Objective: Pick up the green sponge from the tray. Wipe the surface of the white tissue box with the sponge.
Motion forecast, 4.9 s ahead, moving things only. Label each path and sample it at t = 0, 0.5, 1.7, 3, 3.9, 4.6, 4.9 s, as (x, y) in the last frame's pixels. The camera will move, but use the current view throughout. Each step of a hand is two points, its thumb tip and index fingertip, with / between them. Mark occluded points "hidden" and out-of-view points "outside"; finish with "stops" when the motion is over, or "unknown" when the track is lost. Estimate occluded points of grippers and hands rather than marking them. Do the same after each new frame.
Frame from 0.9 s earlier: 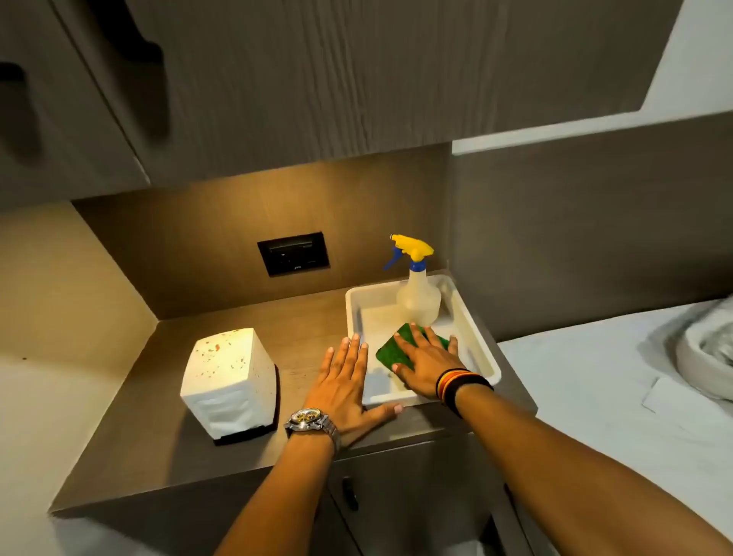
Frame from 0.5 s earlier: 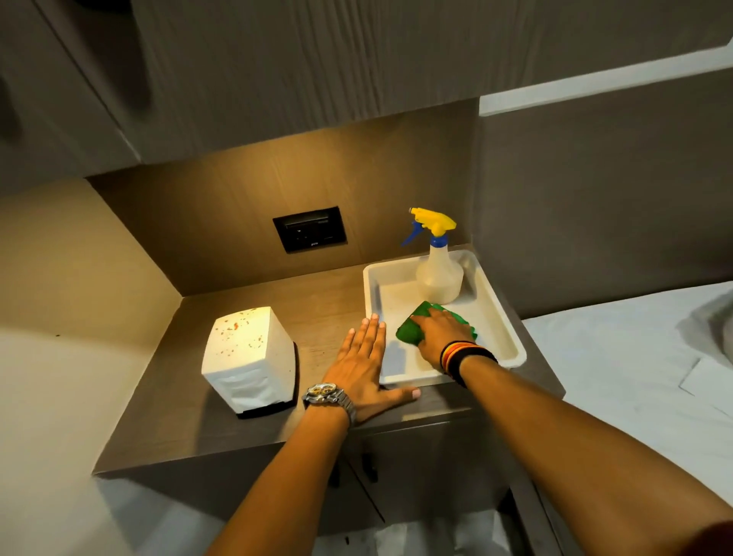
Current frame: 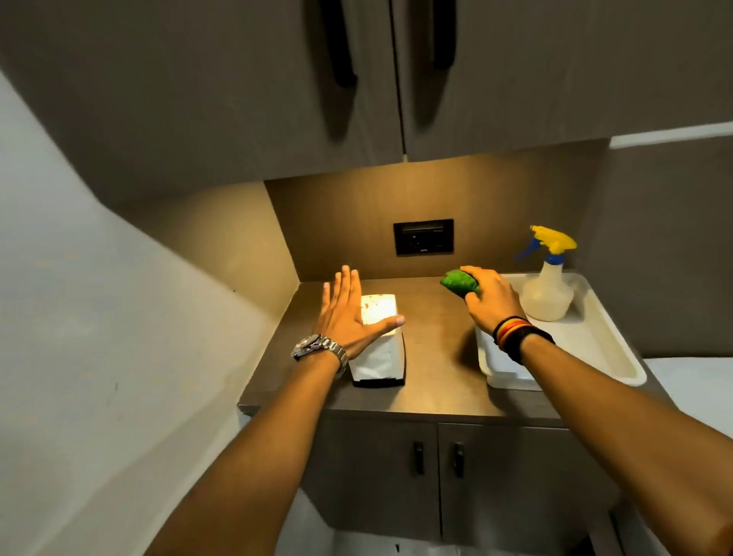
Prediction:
green sponge: (462, 283) (368, 313) (369, 314) (372, 304) (378, 318) (423, 344) (416, 360)
left hand: (403, 316)/(355, 267) (394, 362)/(336, 321) (408, 350)/(345, 316) (410, 349)/(348, 314) (405, 356)/(352, 312) (383, 315)/(378, 289) (396, 324)/(390, 304)
right hand: (474, 298)/(463, 273) (381, 329)/(367, 301) (367, 323)/(365, 303) (373, 313)/(366, 298) (378, 327)/(370, 313) (420, 339)/(429, 324) (406, 378)/(420, 343)

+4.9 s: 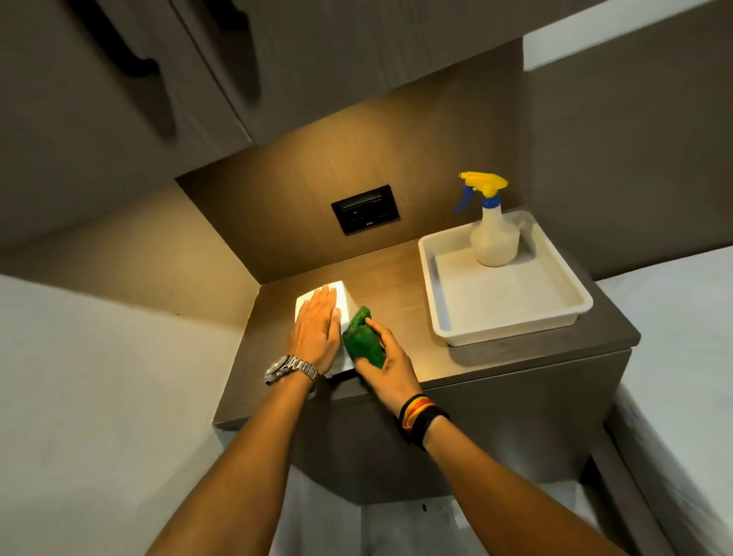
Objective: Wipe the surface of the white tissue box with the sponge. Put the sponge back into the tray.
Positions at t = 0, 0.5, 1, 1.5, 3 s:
green sponge: (363, 340) (362, 317) (361, 309) (358, 301) (488, 254)
left hand: (336, 310)/(331, 289) (336, 311)/(330, 289) (335, 309)/(330, 286) (336, 309)/(331, 286) (426, 286)/(414, 262)
right hand: (356, 360)/(366, 322) (368, 334)/(359, 297) (367, 324)/(355, 289) (366, 316)/(349, 284) (502, 270)/(469, 239)

